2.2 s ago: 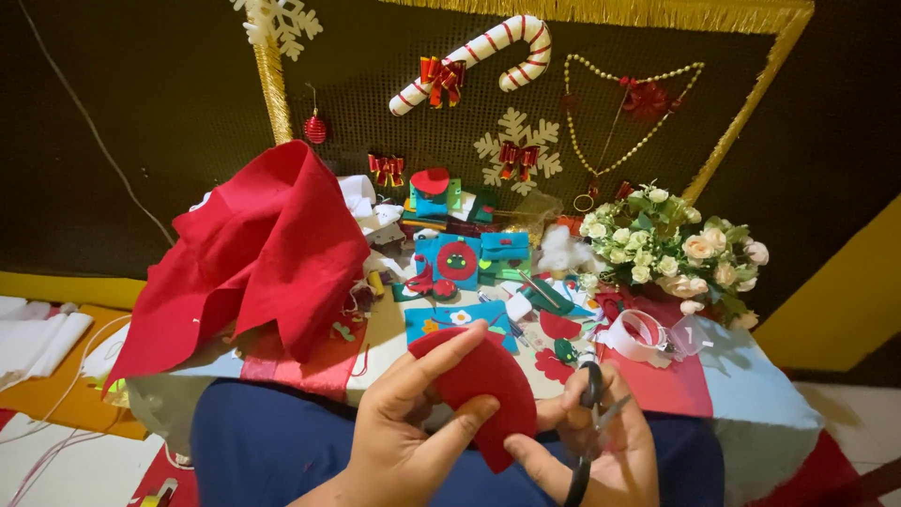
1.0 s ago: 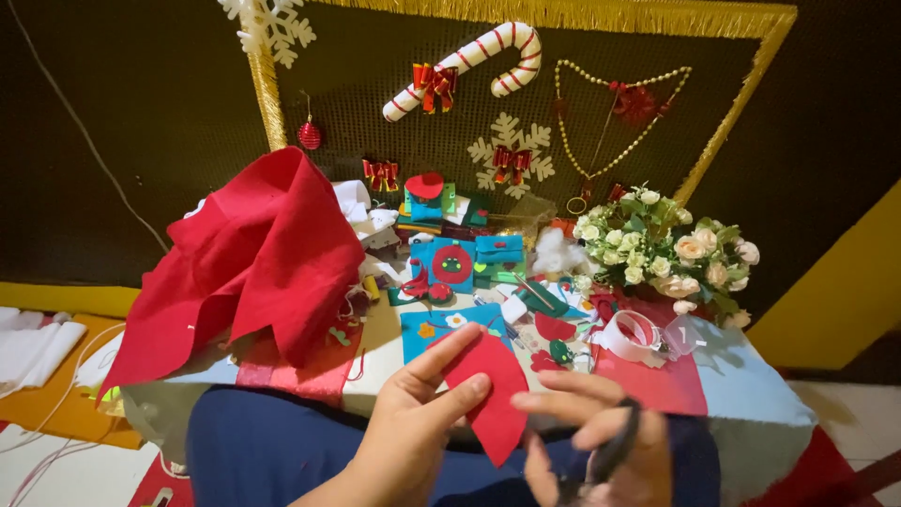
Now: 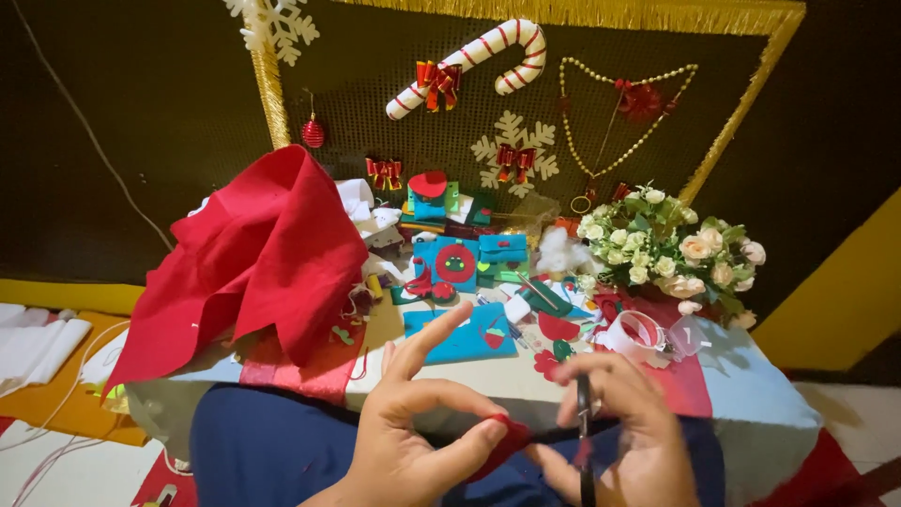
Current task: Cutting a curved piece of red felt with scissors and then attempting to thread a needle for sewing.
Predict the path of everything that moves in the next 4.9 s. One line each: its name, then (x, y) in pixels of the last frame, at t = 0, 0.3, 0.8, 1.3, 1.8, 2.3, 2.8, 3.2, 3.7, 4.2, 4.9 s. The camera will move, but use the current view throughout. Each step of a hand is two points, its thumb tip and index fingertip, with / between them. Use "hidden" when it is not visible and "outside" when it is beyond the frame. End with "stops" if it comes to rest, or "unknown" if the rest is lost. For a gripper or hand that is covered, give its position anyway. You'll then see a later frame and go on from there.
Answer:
large red felt semicircle: (507, 435) (496, 435) (496, 430) (501, 423) (451, 405) (451, 400) (454, 403) (480, 461) stops
black-handled scissors: (584, 430) (569, 434) (566, 431) (620, 424) (565, 429) (565, 425) (618, 431) (558, 435) (609, 409) (565, 420) (572, 422)
left hand: (496, 439)/(493, 431) (492, 444)/(487, 437) (495, 443)/(485, 439) (495, 439)/(488, 438) (483, 416)/(472, 422) (481, 403)/(471, 419) (486, 410)/(473, 416) (489, 431)/(485, 429) (489, 429)/(483, 428) (476, 394)/(480, 399) (487, 417)/(487, 362)
right hand: (533, 469)/(562, 427) (565, 434)/(601, 435) (572, 428)/(598, 431) (593, 418)/(626, 423) (586, 429)/(607, 424) (585, 426)/(608, 423) (592, 439)/(632, 434) (545, 455)/(589, 445) (569, 425)/(603, 408) (511, 467)/(545, 404) (515, 454)/(553, 404)

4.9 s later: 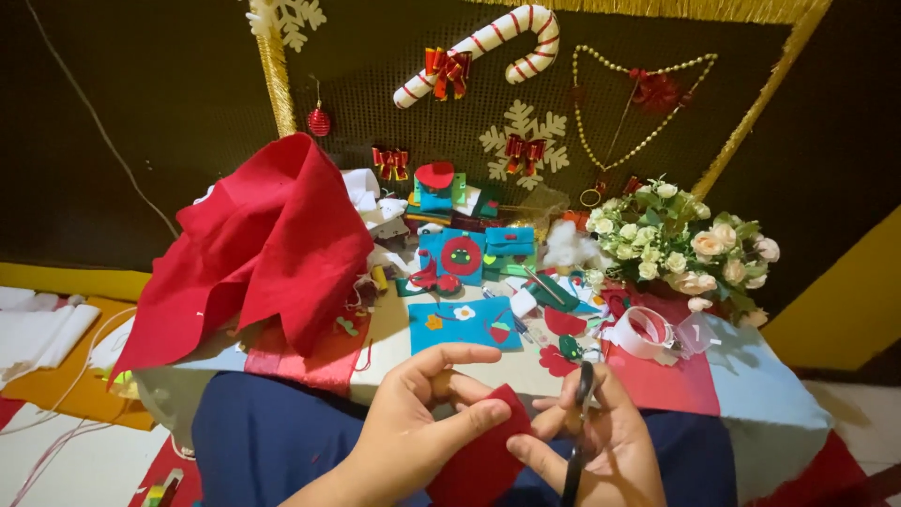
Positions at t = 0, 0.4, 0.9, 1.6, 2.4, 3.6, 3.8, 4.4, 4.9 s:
large red felt semicircle: (481, 453) (480, 458) (523, 390) (518, 391) (515, 388) (482, 372) (491, 365) stops
black-handled scissors: (581, 420) (573, 424) (634, 406) (629, 399) (626, 399) (526, 388) (527, 384) (522, 392) (559, 363)
left hand: (496, 413)/(496, 357) (499, 412)/(497, 331) (475, 394)/(471, 321) (467, 378)/(449, 298) (483, 400)/(454, 304) (459, 382)/(438, 333) (458, 378)/(447, 339) (466, 411)/(466, 366) (494, 427)/(501, 381)
right hand: (522, 450)/(562, 400) (516, 457)/(554, 409) (570, 405)/(615, 379) (569, 405)/(614, 374) (562, 403)/(604, 378) (509, 397)/(529, 378) (516, 398)/(536, 379) (518, 414)/(519, 370) (535, 396)/(552, 356)

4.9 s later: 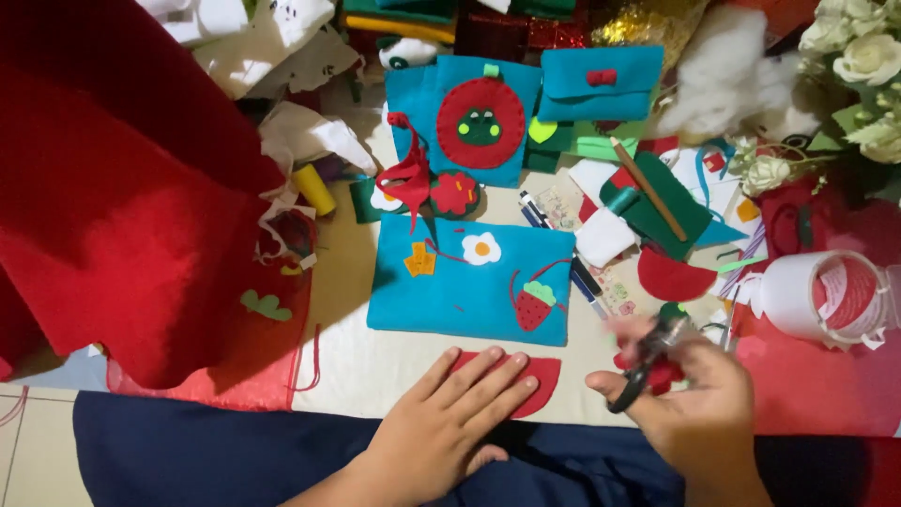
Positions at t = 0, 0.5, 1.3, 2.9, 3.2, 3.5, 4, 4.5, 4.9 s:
black-handled scissors: (650, 355) (566, 319) (533, 292) stops
red felt flower: (653, 356) (653, 356) (653, 356) (653, 356) (653, 356) (653, 356) (651, 345) (648, 334) (646, 326)
small red felt semicircle: (674, 276) (674, 276) (674, 276) (674, 276) (674, 276) (674, 276) (674, 276) (674, 276) (724, 266)
small white felt square: (604, 237) (604, 237) (604, 237) (604, 237) (604, 237) (604, 237) (604, 237) (594, 240) (563, 231)
left hand: (509, 456)/(530, 375) (497, 445)/(535, 407) (506, 439)/(528, 397) (503, 412)/(519, 382) (503, 416)/(518, 373) (430, 365)/(396, 296) (388, 333)/(340, 372) (422, 350)/(394, 275) (410, 339)/(348, 325)
right hand: (589, 400)/(634, 324) (572, 351)/(586, 331) (629, 367)/(646, 331) unknown

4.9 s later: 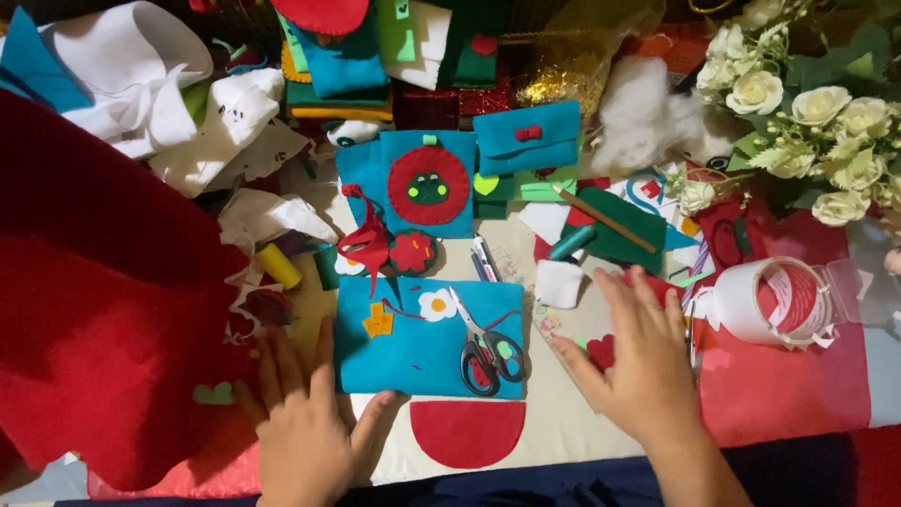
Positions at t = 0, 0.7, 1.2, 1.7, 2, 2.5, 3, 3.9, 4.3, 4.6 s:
black-handled scissors: (483, 345) (483, 345) (483, 345) (483, 345) (483, 345) (491, 345) (552, 333) (567, 299) stops
blue felt pouch with strawberry and egg: (431, 337) (431, 337) (431, 337) (431, 337) (431, 337) (412, 344) (265, 318) (369, 349) stops
red felt flower: (602, 353) (614, 392) (594, 397) (577, 402) (567, 404) stops
small red felt semicircle: (655, 292) (616, 322) hidden hidden hidden hidden hidden hidden hidden hidden
small white felt square: (559, 283) (559, 283) (559, 283) (559, 283) (559, 283) (559, 283) (559, 283) (473, 292) (468, 309) (466, 306)
left hand: (388, 394)/(327, 387) (393, 390)/(332, 386) (393, 388)/(333, 387) (390, 391)/(330, 379) (400, 409)/(355, 344) (390, 398)/(390, 376) (204, 391)/(200, 380) (362, 398)/(347, 389) (360, 395)/(349, 387) (363, 389)/(349, 385)
right hand: (555, 345)/(591, 275) (565, 319)/(605, 249) (500, 356)/(534, 291) (506, 354)/(525, 322) (538, 336)/(554, 297) (511, 377)/(530, 368) (575, 361)/(592, 362) (490, 370)/(478, 317) (482, 350)/(475, 306) (460, 347)/(461, 273)

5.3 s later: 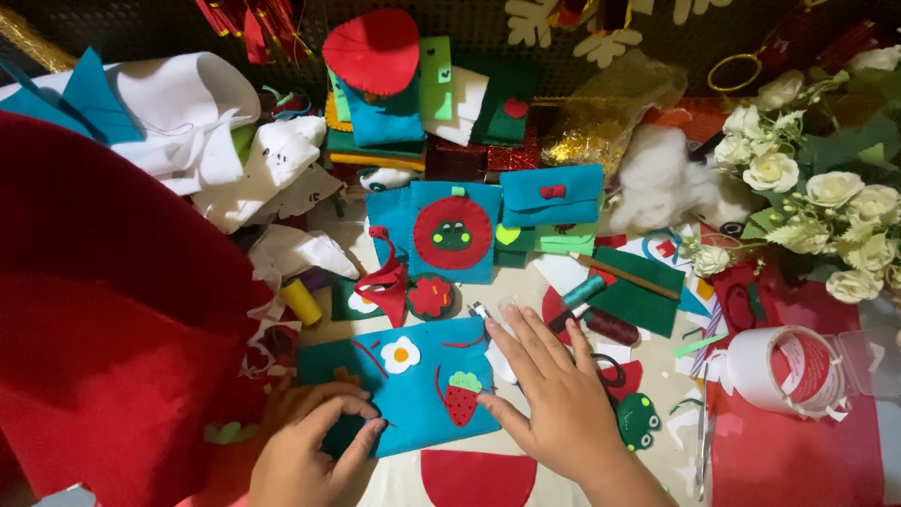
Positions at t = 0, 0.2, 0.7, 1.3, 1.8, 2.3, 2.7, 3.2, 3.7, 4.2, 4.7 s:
small blue pouch with orange bow: (384, 118) (384, 118) (384, 118) (384, 118) (384, 118) (383, 78) (400, 103) (390, 133) (420, 174) (435, 162) (467, 261)
blue felt pouch with red bow: (552, 196) (552, 196) (552, 196) (552, 196) (552, 196) (552, 196) (552, 196) (552, 196) (552, 196) (552, 196) (583, 201)
red felt circle: (372, 52) (372, 52) (372, 52) (372, 52) (372, 52) (364, 14) (374, 67) (299, 236) stops
light green ladybug pouch: (563, 239) (563, 239) (563, 239) (563, 239) (563, 239) (563, 239) (563, 239) (563, 239) (563, 239) (563, 239) (587, 244)
light green pouch with black hearts: (435, 79) (435, 79) (435, 79) (435, 79) (435, 79) (435, 76) (434, 81) (394, 87) stops
right hand: (482, 397)/(490, 325) (481, 395)/(491, 319) (444, 205)/(497, 138) (422, 181)/(462, 122) (413, 167)/(452, 134) (356, 202)/(363, 130) (345, 197)/(367, 109) (330, 177)/(372, 195) (336, 288)/(340, 221) (454, 213)/(449, 146) (461, 256)/(472, 188)

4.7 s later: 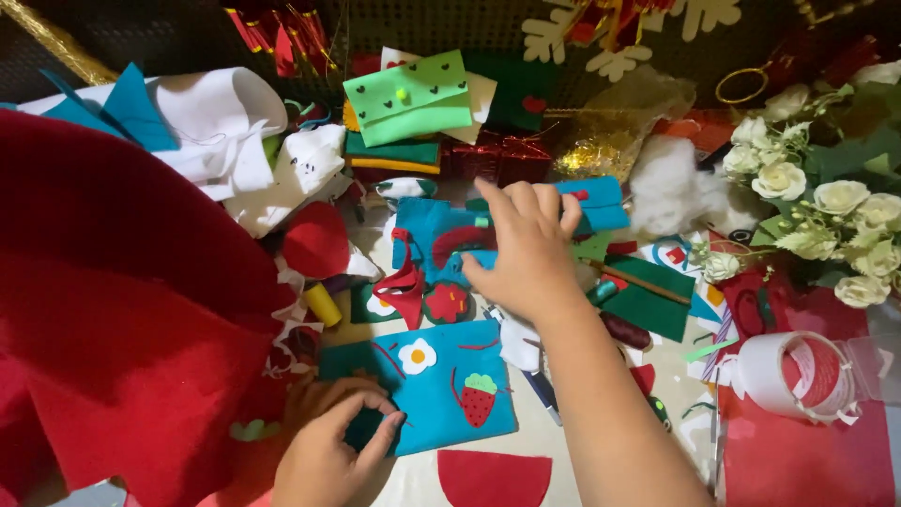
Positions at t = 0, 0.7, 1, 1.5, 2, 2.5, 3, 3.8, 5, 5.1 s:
small blue pouch with orange bow: (476, 262) (669, 130) (460, 269) (523, 367) (381, 377) (403, 367) (408, 368) hidden hidden hidden
blue felt pouch with frog in red circle: (459, 244) (678, 107) (462, 254) (501, 372) (385, 395) (389, 385) (412, 373) (446, 346) (450, 351) (450, 344)
blue felt pouch with red bow: (588, 204) (629, 269) (531, 444) (507, 412) (492, 392) (464, 360) (465, 345) (473, 363) stops
light green ladybug pouch: (591, 246) (581, 226) (471, 440) (423, 413) (405, 412) (367, 319) (440, 426) (379, 295) (363, 300) (362, 296)
dark green pouch with heart on white patch: hidden (528, 241) (528, 241) (528, 241) (528, 241) (528, 241) (514, 216) (403, 388) (435, 437) (435, 435)
light green pouch with black hearts: (408, 97) (408, 97) (408, 97) (408, 97) (408, 97) (408, 97) (408, 97) (408, 97) (378, 370) (380, 366)
white felt pouch with red heart: (476, 106) (476, 106) (476, 106) (476, 106) (476, 106) (476, 106) (476, 106) (476, 106) (419, 353) (420, 350)
left hand: (399, 427)/(385, 431) (414, 370)/(398, 317) (484, 420)/(467, 327) (351, 394)/(415, 351) (345, 371)/(378, 357) (391, 389)/(406, 353) (355, 365)/(385, 342) (396, 353)/(420, 359) (390, 361)/(399, 347) (392, 360)/(400, 353)
right hand: (469, 257)/(481, 191) (664, 158)/(722, 118) (505, 268)/(514, 225) (535, 355)/(522, 330) (503, 449)/(514, 357) (411, 464)/(420, 354) (542, 222)/(542, 188) (487, 119)/(511, 64) (416, 212)/(440, 199) (426, 138)/(461, 125)

